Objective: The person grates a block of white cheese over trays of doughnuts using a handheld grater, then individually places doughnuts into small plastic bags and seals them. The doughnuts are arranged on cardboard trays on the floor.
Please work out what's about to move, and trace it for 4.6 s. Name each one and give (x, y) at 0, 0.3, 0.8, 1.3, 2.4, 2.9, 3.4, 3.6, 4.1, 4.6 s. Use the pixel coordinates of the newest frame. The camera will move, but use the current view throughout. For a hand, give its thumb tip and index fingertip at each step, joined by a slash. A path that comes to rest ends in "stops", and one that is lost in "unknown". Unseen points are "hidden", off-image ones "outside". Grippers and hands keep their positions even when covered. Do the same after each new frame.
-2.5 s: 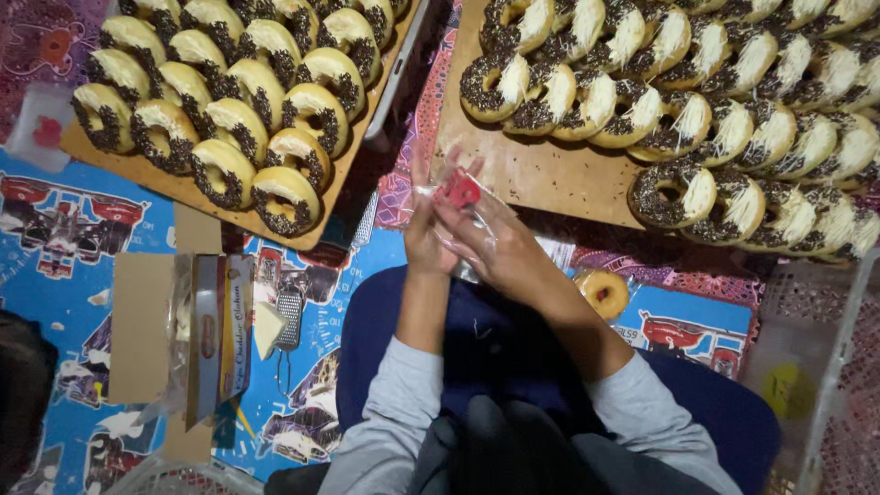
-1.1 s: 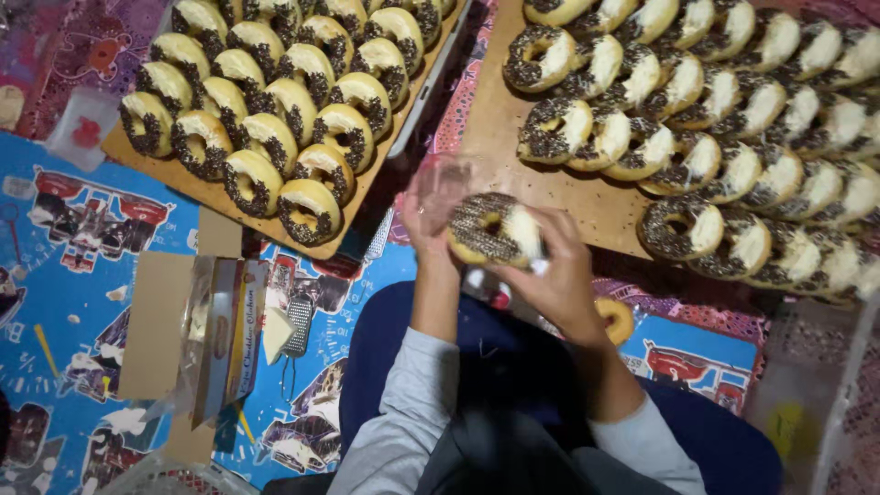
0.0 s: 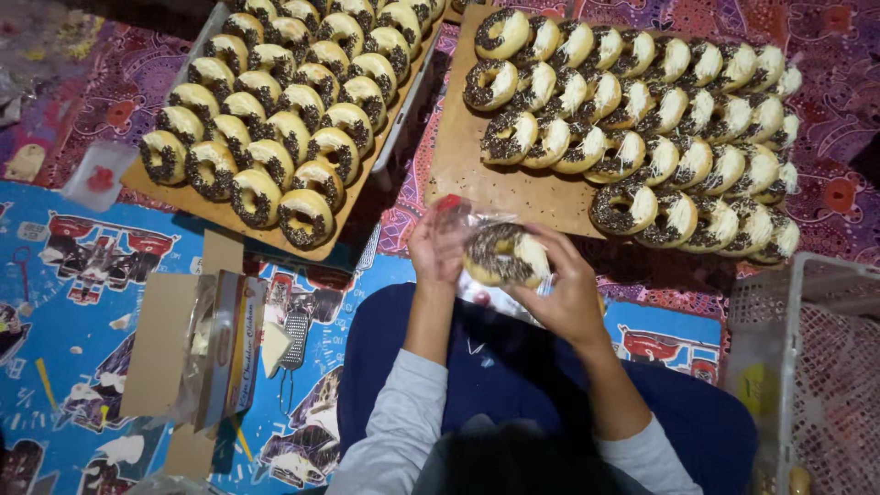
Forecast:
chocolate and cheese doughnut: (505, 257) (502, 257) (494, 250) (442, 296) (414, 358) (378, 320) (418, 333) (462, 331) (540, 329) (607, 313)
clear plastic bag with red logo: (451, 227) (475, 240) (491, 246) (440, 294) (415, 360) (379, 319) (420, 333) (463, 332) (539, 332) (596, 313)
left hand: (431, 211)/(443, 200) (427, 210)/(438, 202) (442, 225)/(471, 196) (455, 329)/(446, 309) (371, 351)/(368, 335) (346, 347)/(354, 358) (395, 356)/(397, 368) (435, 344)/(436, 354) (507, 334)/(499, 347) (574, 309)/(564, 315)
right hand: (499, 291)/(516, 237) (501, 284)/(530, 237) (492, 272)/(524, 232) (461, 317)/(464, 280) (424, 358)/(417, 337) (417, 314)/(418, 322) (468, 319)/(473, 310) (511, 321)/(507, 324) (590, 335)/(583, 328) (601, 310)/(602, 302)

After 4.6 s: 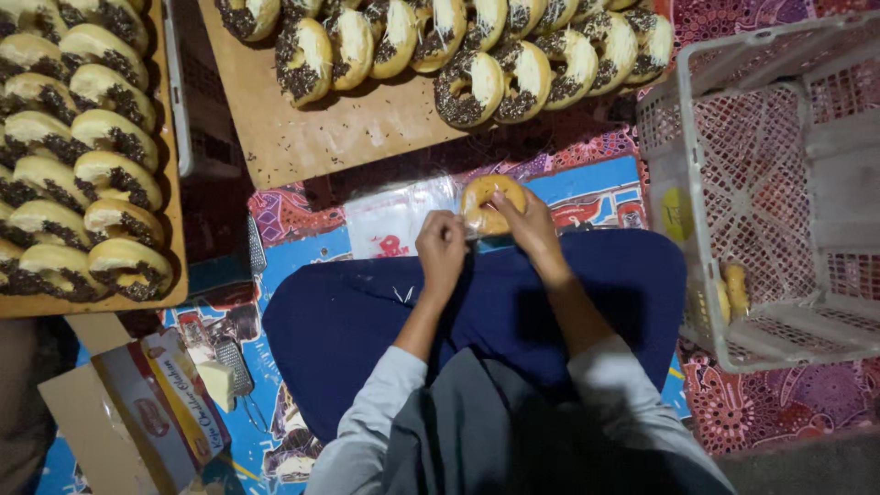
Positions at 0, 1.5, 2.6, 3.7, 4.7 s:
chocolate and cheese doughnut: (304, 62) (304, 62) (304, 62) (296, 65) (286, 182)
clear plastic bag with red logo: hidden hidden (370, 232) (247, 169) (250, 175)
left hand: (459, 217)/(453, 227) (358, 223)/(357, 219) (366, 238)/(360, 239) (215, 170)/(214, 162) (228, 211)/(254, 143)
right hand: (491, 201)/(494, 190) (701, 231)/(707, 217) (387, 230)/(379, 226) (309, 109)/(295, 10) (303, 219)/(294, 153)

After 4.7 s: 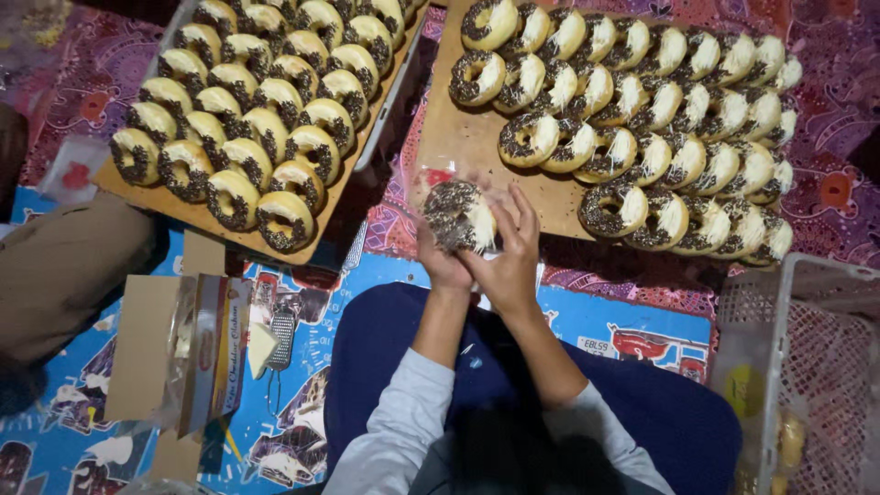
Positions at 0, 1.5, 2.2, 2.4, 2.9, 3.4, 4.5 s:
chocolate and cheese doughnut: (458, 216) (508, 227) (371, 390) (384, 382) (389, 370) (373, 327) (572, 301)
clear plastic bag with red logo: (443, 199) (510, 239) (355, 395) (371, 386) (386, 375) (373, 328) (573, 301)
left hand: (419, 218)/(452, 178) (511, 309)/(509, 285) (362, 352)/(368, 344) (378, 347)/(386, 342) (349, 342)/(357, 325) (351, 346)/(355, 362) (471, 295)/(467, 285)
right hand: (463, 250)/(491, 200) (498, 257)/(526, 212) (369, 369)/(362, 353) (394, 341)/(381, 318) (413, 346)/(403, 330) (416, 315)/(421, 321) (494, 266)/(514, 252)

